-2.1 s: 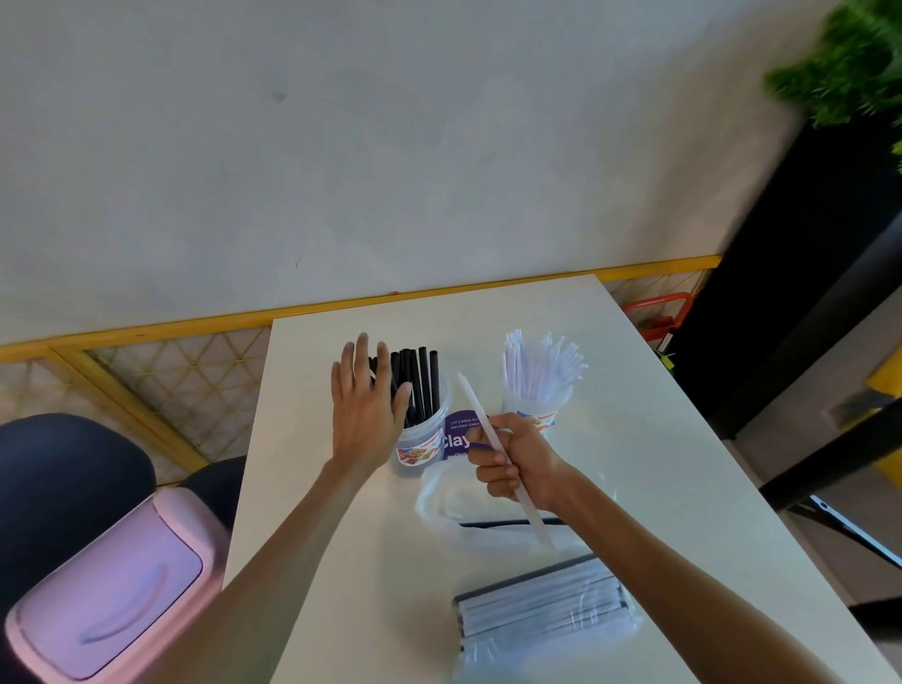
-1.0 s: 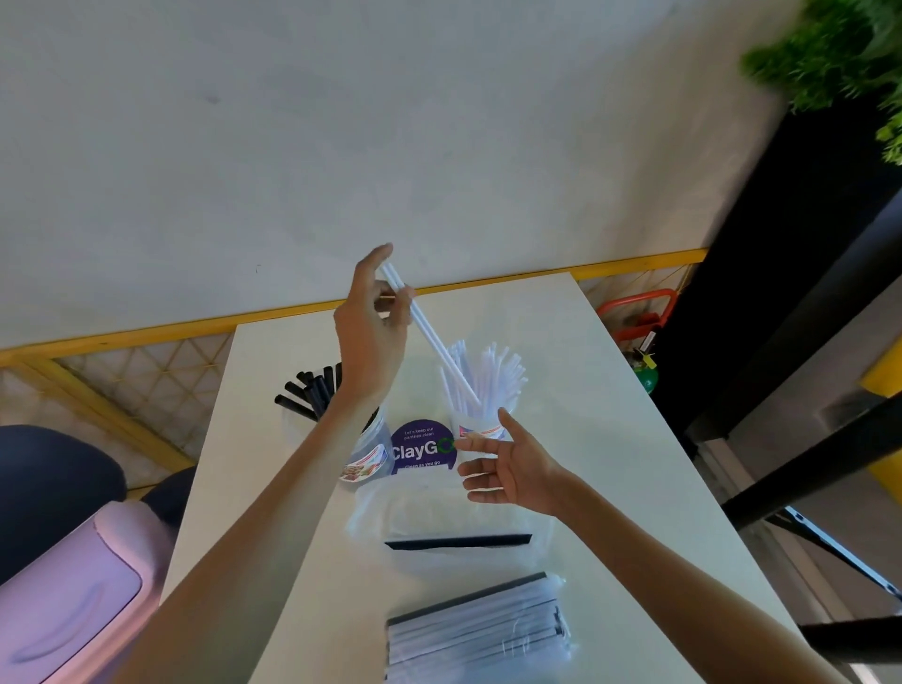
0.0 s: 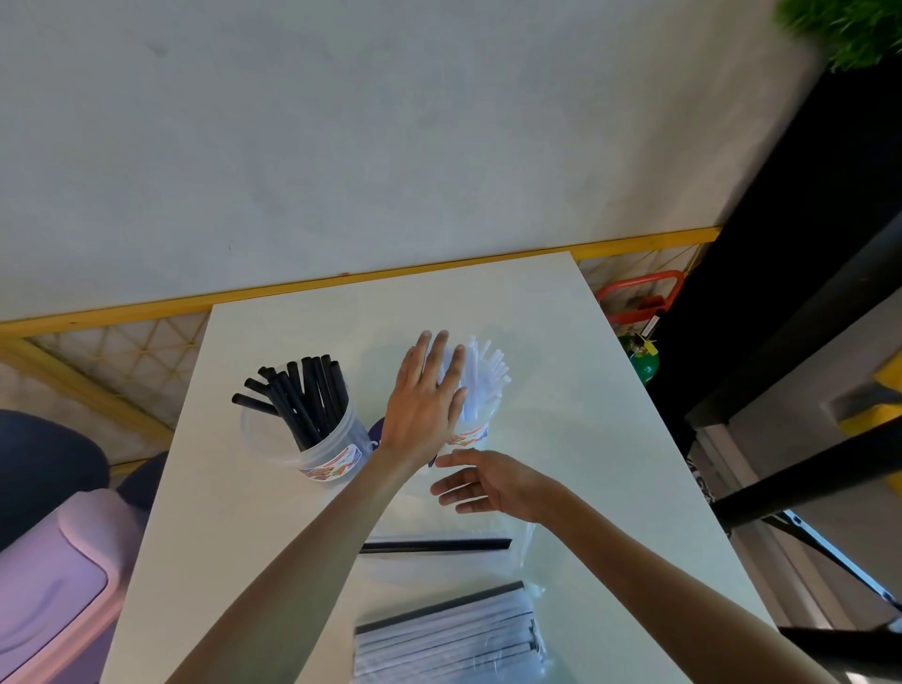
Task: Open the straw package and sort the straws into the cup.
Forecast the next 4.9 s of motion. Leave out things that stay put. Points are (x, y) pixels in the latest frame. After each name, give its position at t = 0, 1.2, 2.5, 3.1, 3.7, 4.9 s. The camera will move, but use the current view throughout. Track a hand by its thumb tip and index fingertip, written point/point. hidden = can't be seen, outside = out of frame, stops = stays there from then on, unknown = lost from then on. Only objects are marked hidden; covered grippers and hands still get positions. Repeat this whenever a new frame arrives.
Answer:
black straw: (433, 546) (427, 547) (423, 515) (420, 492) (456, 482) (531, 464)
white wrapped straws: (433, 560) (424, 559) (412, 524) (401, 501) (395, 433) (461, 387)
left hand: (462, 382)/(453, 350) (349, 533)/(364, 520) (316, 482)/(340, 478) (359, 433)/(360, 455) (370, 378)/(349, 349) (455, 385)/(460, 354)
right hand: (446, 455)/(433, 467) (426, 550)/(418, 519) (405, 520)/(392, 542) (395, 474)/(365, 492) (432, 471)/(385, 487) (513, 449)/(468, 449)

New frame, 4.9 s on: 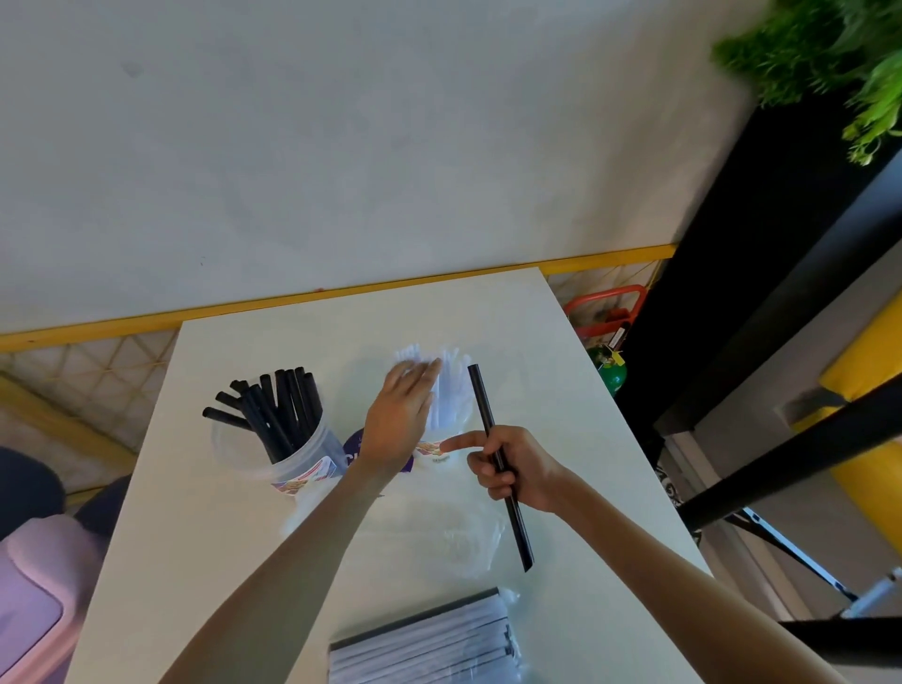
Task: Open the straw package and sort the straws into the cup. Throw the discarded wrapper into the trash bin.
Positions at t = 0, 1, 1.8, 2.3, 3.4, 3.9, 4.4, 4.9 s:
thin clear plastic bag: (416, 529) (416, 529) (416, 529) (416, 529) (396, 527) (375, 495) (381, 505) (371, 510)
black straw: (502, 467) (239, 346) (272, 418) hidden hidden hidden hidden hidden
left hand: (429, 394)/(433, 364) (198, 293)/(142, 245) (263, 402)/(267, 388) (279, 440)/(287, 417) (425, 544)/(409, 502) (328, 529)/(342, 498) (356, 541)/(378, 532) (350, 573)/(352, 563)
right hand: (485, 454)/(441, 455) (335, 463)/(331, 467) (361, 464)/(354, 473) (391, 477)/(380, 463) (403, 475)/(378, 505) (399, 474)/(429, 456) (363, 493)/(340, 505) (375, 486)/(341, 507)

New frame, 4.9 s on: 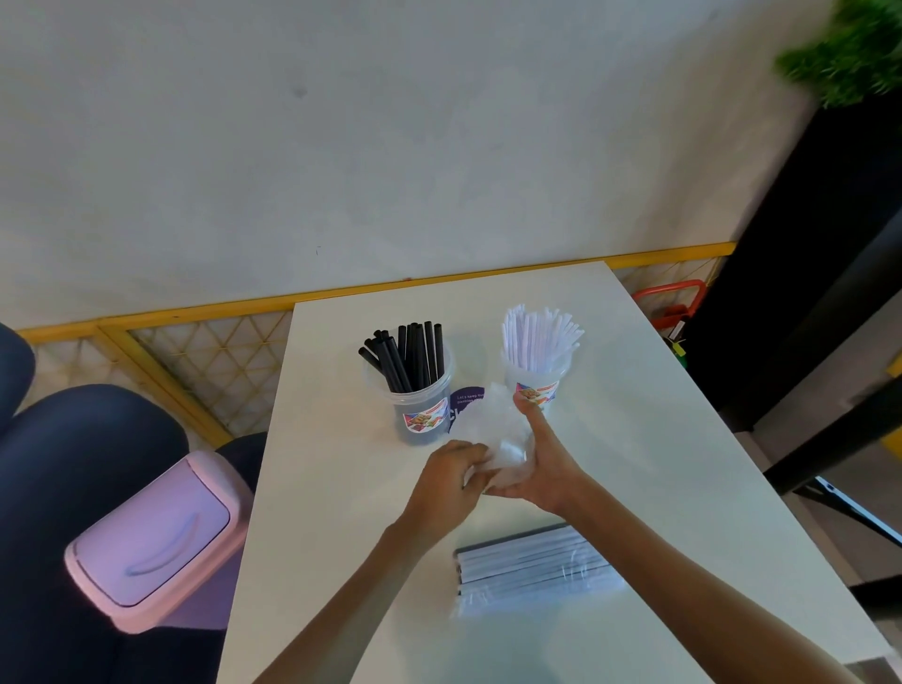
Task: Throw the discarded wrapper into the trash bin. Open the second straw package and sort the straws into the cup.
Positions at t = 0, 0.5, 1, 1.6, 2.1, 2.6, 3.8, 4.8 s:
thin clear plastic bag: (493, 434) (499, 438) (546, 422) (514, 449) (373, 461) (192, 520) hidden hidden
left hand: (494, 466)/(492, 463) (517, 444)/(499, 407) (555, 444)/(544, 402) (502, 446)/(490, 427) (364, 459)/(363, 454) (169, 530)/(173, 508) (254, 488)/(258, 476) (573, 654)/(543, 545)
right hand: (512, 400)/(479, 421) (514, 435)/(493, 429) (548, 417)/(539, 408) (520, 445)/(499, 441) (378, 466)/(372, 440) (216, 506)/(217, 495) (287, 456)/(285, 462) (546, 483)/(532, 479)

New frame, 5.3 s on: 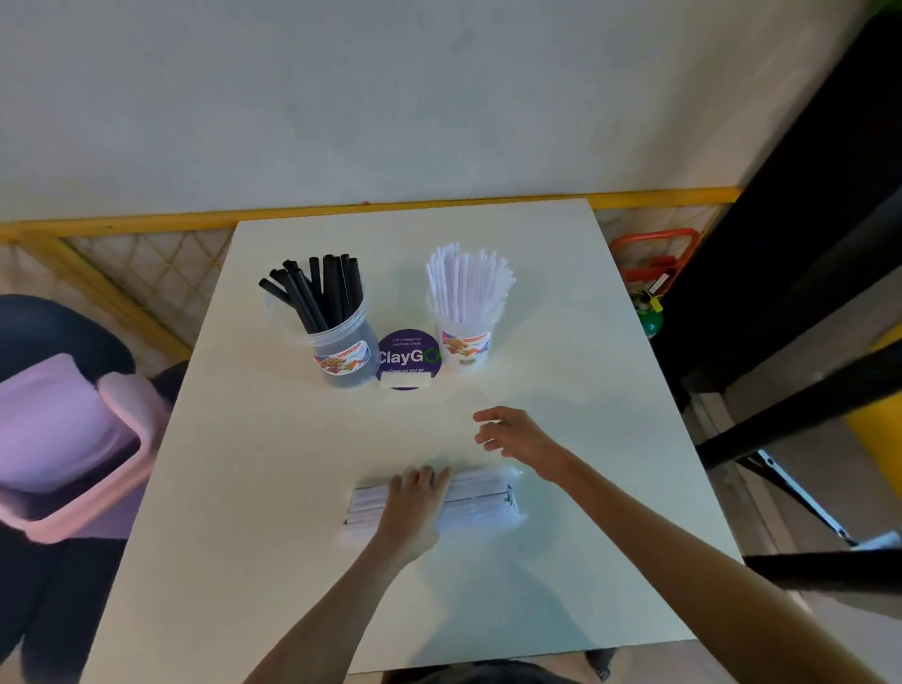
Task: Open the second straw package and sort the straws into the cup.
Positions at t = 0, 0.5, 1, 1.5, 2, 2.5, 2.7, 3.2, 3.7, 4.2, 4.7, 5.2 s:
plastic package of black and white straws: (433, 502) (409, 430) (391, 401) (377, 387) (375, 402) (387, 415) (389, 418) (394, 416) (398, 408) (402, 417) (401, 422) (408, 409)
left hand: (424, 518)/(444, 468) (425, 437)/(431, 414) (384, 368)/(409, 362) (371, 356)/(371, 348) (363, 382)/(368, 378) (380, 413)/(382, 423) (385, 450)/(390, 471) (374, 337)/(361, 304) (369, 297)/(377, 322) (381, 370)/(365, 353) (400, 369)/(358, 373) (375, 308)/(369, 323)
right hand: (484, 432)/(473, 423) (449, 394)/(444, 393) (388, 359)/(396, 368) (375, 317)/(394, 335) (376, 317)/(415, 299) (439, 303)/(421, 314) (417, 328)/(411, 352) (381, 333)/(424, 354) (410, 290)/(416, 309) (429, 374)/(427, 346) (418, 326)/(435, 325) (469, 420)/(474, 394)

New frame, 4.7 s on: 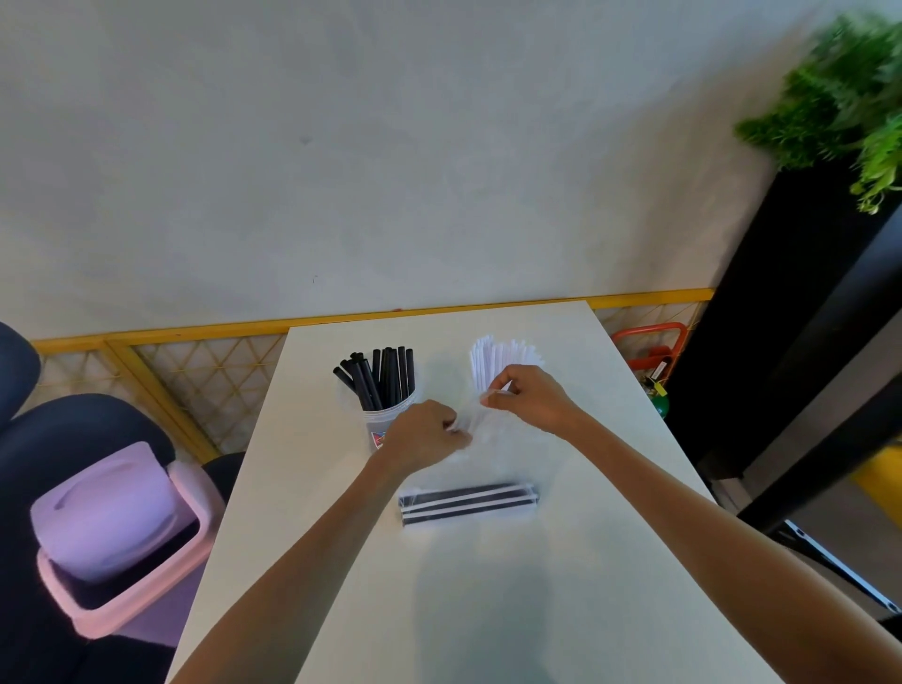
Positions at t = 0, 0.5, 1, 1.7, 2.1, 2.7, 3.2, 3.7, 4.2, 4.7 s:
plastic package of black and white straws: (468, 477) (469, 469) (466, 467) (475, 482) (476, 488) (473, 495) (474, 505) (469, 514) stops
left hand: (462, 433)/(434, 434) (441, 383)/(435, 395) (425, 460)/(417, 458) (418, 459)/(418, 458) (452, 493)/(427, 499) (413, 478)/(411, 482) (430, 490)/(437, 519) (396, 501)/(398, 503) (454, 504)/(476, 505) (432, 531)/(428, 464)
right hand: (478, 395)/(490, 395) (522, 478)/(522, 456) (519, 417)/(511, 403) (510, 447)/(505, 460) (539, 460)/(538, 448) (507, 479)/(516, 499) (519, 459)/(522, 469) (547, 506)/(528, 503) (525, 508)/(507, 473) (531, 502)/(498, 469)

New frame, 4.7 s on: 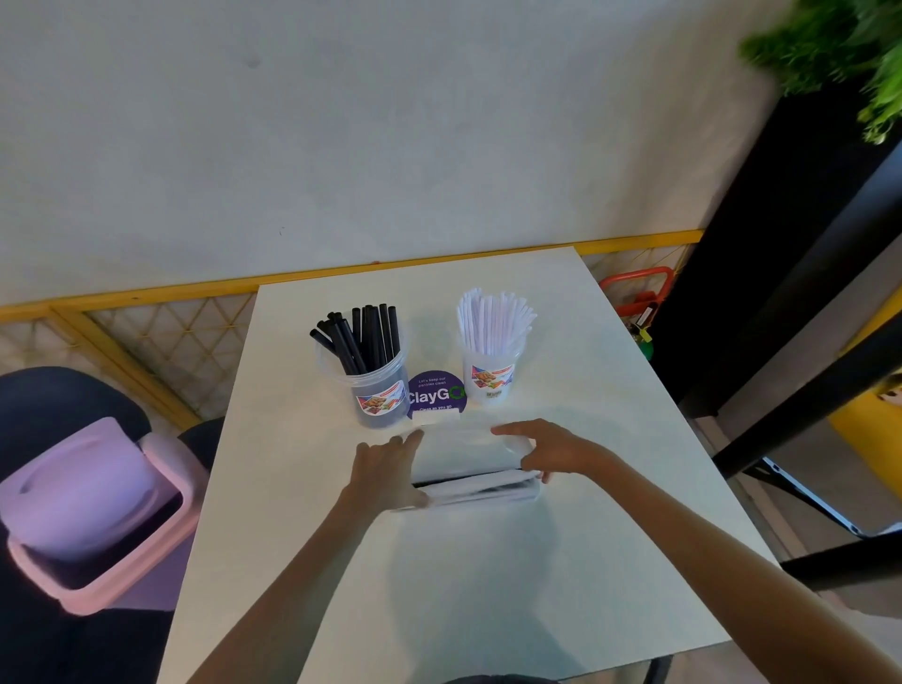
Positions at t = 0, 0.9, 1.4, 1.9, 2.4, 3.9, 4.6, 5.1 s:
plastic package of black and white straws: (469, 471) (459, 491) (451, 495) (458, 489) (456, 491) (465, 489) stops
black straw: hidden (459, 497) (451, 499) (455, 478) (462, 464) (499, 424) (521, 382) (558, 367)
bunch of white wrapped straws: hidden hidden hidden hidden (456, 471) (491, 435) (508, 392) (484, 293)
left hand: (425, 493)/(418, 426) (388, 498)/(391, 490) (388, 499)/(393, 495) (392, 483)/(394, 480) (380, 476)/(386, 484) (472, 356)/(485, 376) (483, 334)/(492, 348) (459, 250)/(470, 251)
right hand: (526, 460)/(491, 428) (483, 486)/(476, 463) (439, 503)/(438, 483) (445, 488)/(453, 478) (443, 471)/(453, 476) (452, 396)/(476, 397) (497, 365)/(475, 388) (531, 355)/(513, 365)

